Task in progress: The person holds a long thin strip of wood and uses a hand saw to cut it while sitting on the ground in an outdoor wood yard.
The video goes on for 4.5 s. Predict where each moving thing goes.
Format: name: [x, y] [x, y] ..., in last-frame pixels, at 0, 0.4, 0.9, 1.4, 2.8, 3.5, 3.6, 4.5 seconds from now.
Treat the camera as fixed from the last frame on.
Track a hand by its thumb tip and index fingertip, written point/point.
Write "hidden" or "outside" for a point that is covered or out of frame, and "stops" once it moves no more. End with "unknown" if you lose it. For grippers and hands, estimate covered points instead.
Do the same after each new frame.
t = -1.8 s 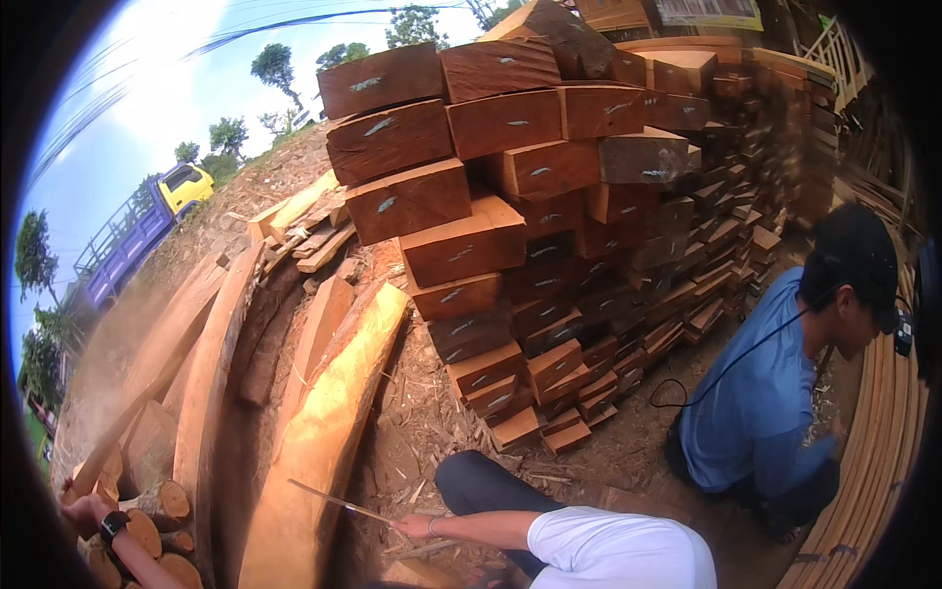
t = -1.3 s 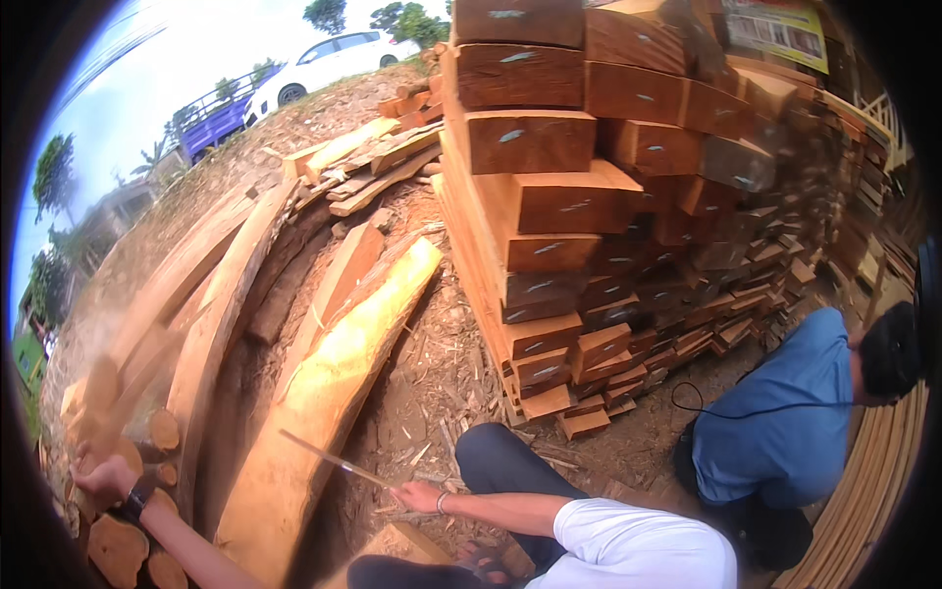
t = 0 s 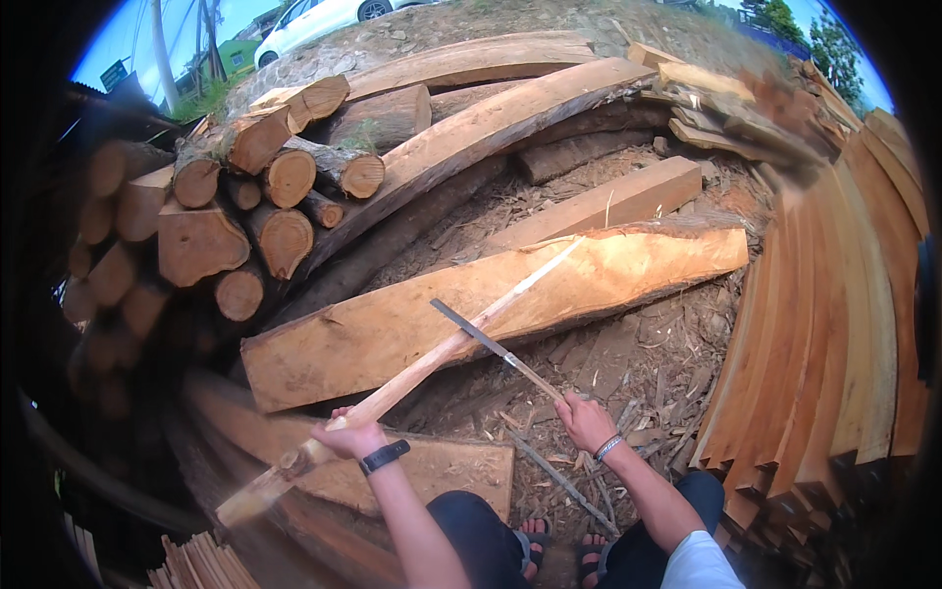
long tapered wood strip: [405, 381] [415, 373] [397, 386] [374, 394] [353, 418] [359, 415] [356, 416] [378, 394]
hand saw with wooden handle: [511, 359] [515, 355] [518, 348] [499, 362] [435, 419] [467, 388] [457, 400] [457, 396]
left hand: [317, 421]/[331, 420] [319, 418]/[335, 417] [322, 412]/[337, 413] [316, 420]/[333, 417] [305, 418]/[328, 420] [301, 425]/[320, 414] [301, 428]/[305, 414] [339, 397]/[353, 392]
right hand: [558, 403]/[570, 406] [560, 405]/[570, 410] [558, 401]/[567, 407] [545, 410]/[553, 419] [500, 472]/[518, 468] [514, 449]/[529, 452] [512, 456]/[527, 459] [519, 445]/[534, 449]

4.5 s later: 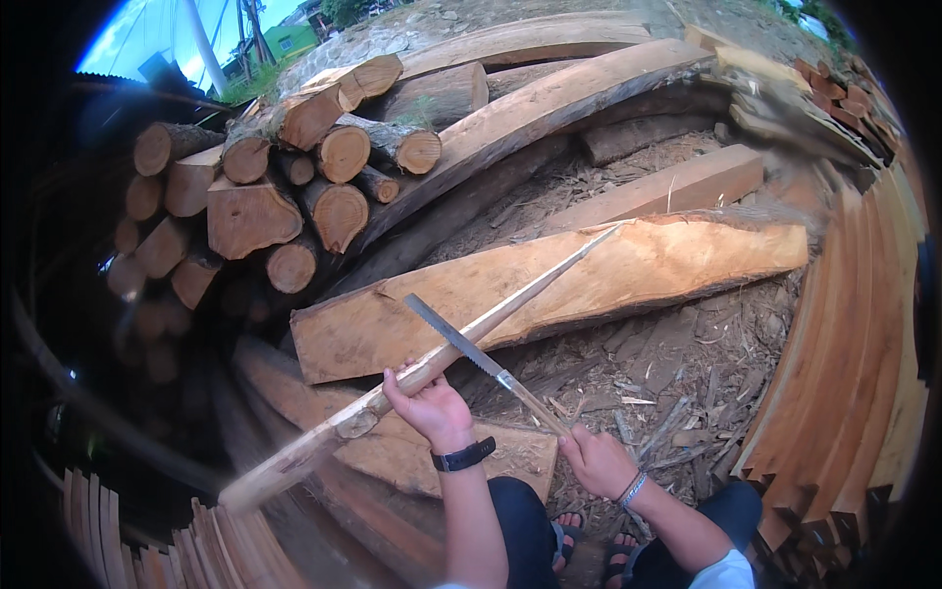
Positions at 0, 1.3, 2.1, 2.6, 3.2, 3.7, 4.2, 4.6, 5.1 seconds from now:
long tapered wood strip: [424, 371] [459, 356] [464, 357] [461, 357] [453, 353] [452, 357] stops
hand saw with wooden handle: [506, 378] [516, 368] [519, 366] [525, 362] [531, 358] [554, 341] [586, 324] [556, 343] [588, 325]
left hand: [383, 372]/[398, 367] [433, 355]/[437, 352] [437, 359]/[442, 358] [432, 360]/[439, 359] [424, 360]/[430, 357] stops
right hand: [565, 435]/[580, 440] [576, 421]/[592, 427] [578, 419]/[594, 424] [581, 417]/[596, 422] [581, 415]/[596, 418] [592, 402]/[605, 412] [608, 386]/[617, 398] [601, 395]/[610, 408] [616, 381]/[622, 395]

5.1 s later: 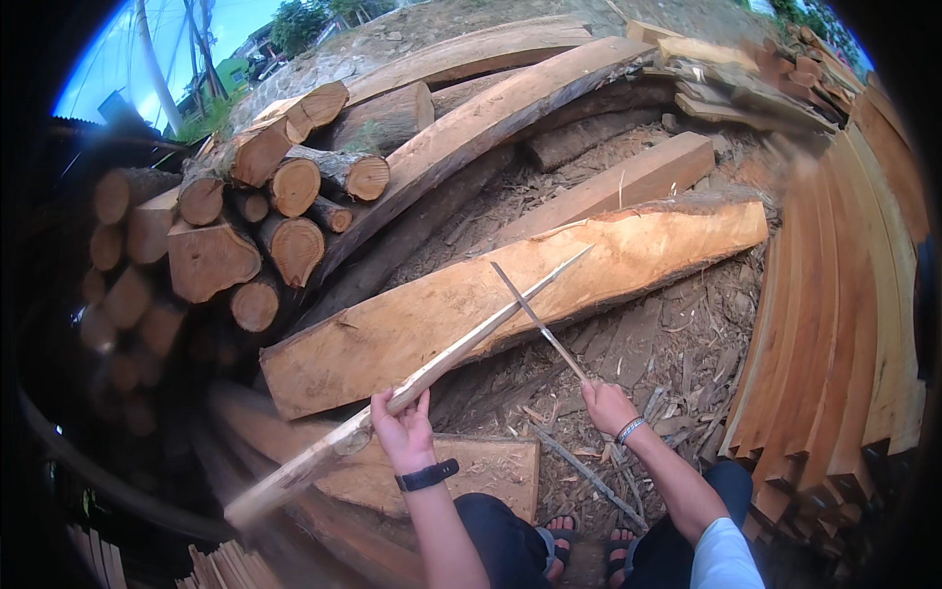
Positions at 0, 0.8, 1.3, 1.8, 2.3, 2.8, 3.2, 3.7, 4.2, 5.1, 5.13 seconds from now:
long tapered wood strip: [414, 386] [410, 390] [410, 387] [412, 387] [390, 410] [380, 408] [372, 421] [382, 415] [388, 413] [402, 403] [401, 402]
hand saw with wooden handle: [546, 333] [489, 378] [514, 355] [551, 330] [508, 372] [497, 376] [506, 364] [497, 373] [468, 381] [501, 352] [499, 354]
left hand: [384, 390]/[389, 388] [380, 395]/[384, 393] [379, 391]/[382, 390] [382, 391]/[385, 389] [328, 407]/[352, 407] [302, 465]/[328, 400] [302, 524]/[331, 456] [309, 518]/[330, 455] [305, 523]/[322, 464] [312, 513]/[329, 450] [311, 514]/[328, 450]
right hand: [581, 384]/[590, 397] [550, 416]/[566, 425] [564, 404]/[576, 414] [583, 385]/[592, 397] [556, 421]/[567, 431] [546, 430]/[556, 437] [560, 413]/[573, 423] [555, 412]/[573, 419] [536, 405]/[555, 415] [552, 393]/[566, 410] [548, 400]/[563, 416]

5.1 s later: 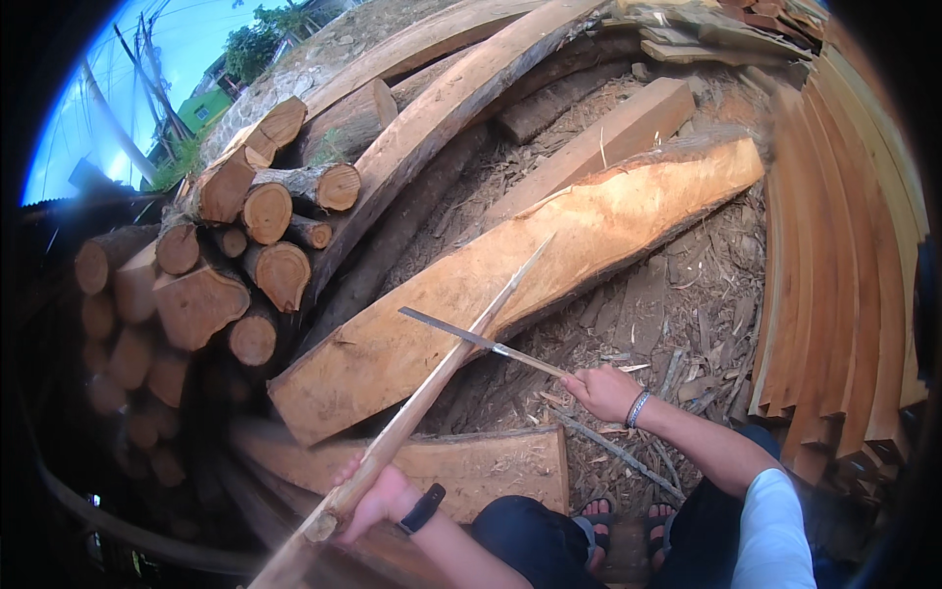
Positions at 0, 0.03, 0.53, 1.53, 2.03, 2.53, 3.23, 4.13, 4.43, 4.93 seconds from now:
long tapered wood strip: [403, 423] [402, 422] [402, 424] [400, 429] [397, 434] [399, 432] [394, 436] [389, 443] [390, 443] [383, 450]
hand saw with wooden handle: [500, 349] [499, 351] [499, 352] [475, 398] [472, 395] [505, 340] [479, 395] [513, 335] [520, 333] [490, 390]
right hand: [561, 385]/[581, 398] [559, 393]/[578, 405] [561, 391]/[579, 400] [549, 426]/[573, 425] [556, 409]/[579, 412] [564, 387]/[583, 393] [556, 408]/[577, 408] [573, 383]/[592, 389] [573, 379]/[592, 387] [563, 410]/[584, 410]

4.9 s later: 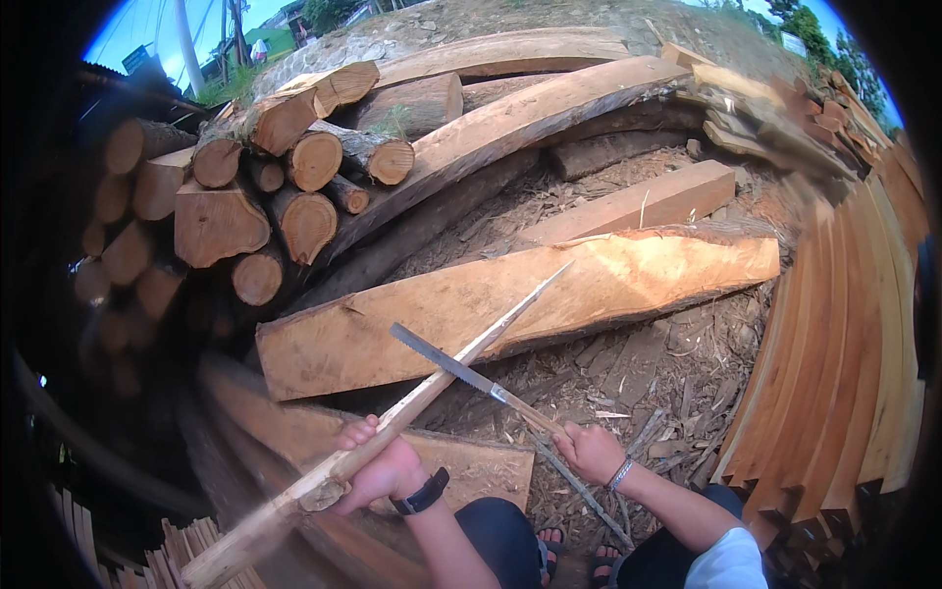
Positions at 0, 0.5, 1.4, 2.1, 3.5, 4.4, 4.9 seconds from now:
hand saw with wooden handle: [499, 392] [541, 346] [546, 342] [546, 346] [519, 372] [547, 350] [505, 389]
right hand: [563, 427]/[578, 433] [580, 402]/[591, 413] [585, 396]/[598, 405] [585, 401]/[598, 408] [568, 423]/[585, 430] [593, 391]/[601, 419] [562, 433]/[578, 431]

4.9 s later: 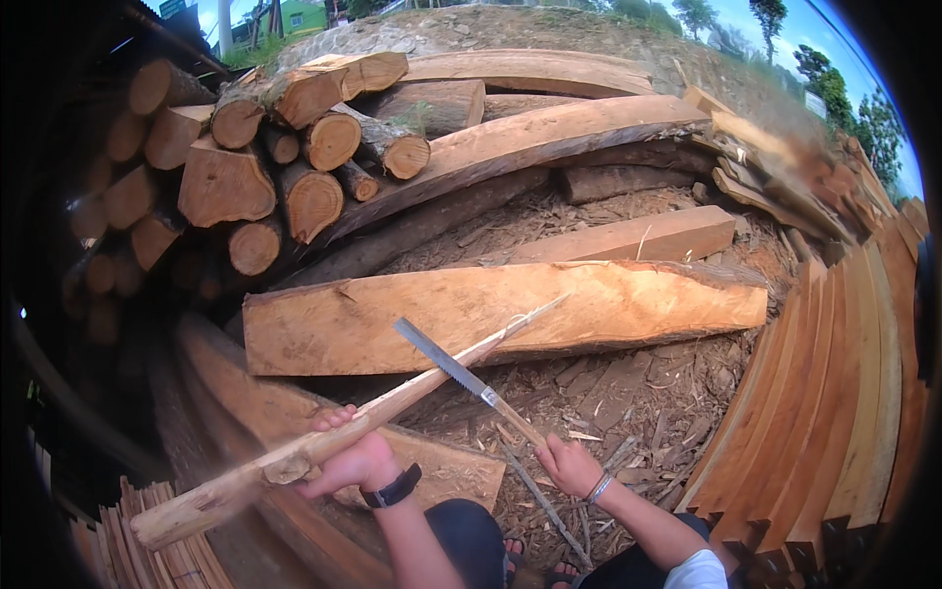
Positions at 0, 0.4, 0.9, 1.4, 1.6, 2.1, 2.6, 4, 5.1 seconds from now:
long tapered wood strip: [371, 417] [369, 417] [374, 413] [379, 413] [372, 415] [377, 412] [376, 414] [380, 406] [400, 392]
hand saw with wooden handle: [490, 396] [528, 371] [532, 367] [536, 369] [531, 373] [529, 372] [521, 380] [509, 380] [533, 356]
right hand: [541, 446]/[555, 445] [559, 427]/[566, 438] [563, 422]/[567, 443] [564, 421]/[574, 432] [559, 426]/[567, 440] [566, 426]/[569, 437] [557, 435]/[570, 436] [558, 423]/[565, 437] [558, 414]/[564, 429]

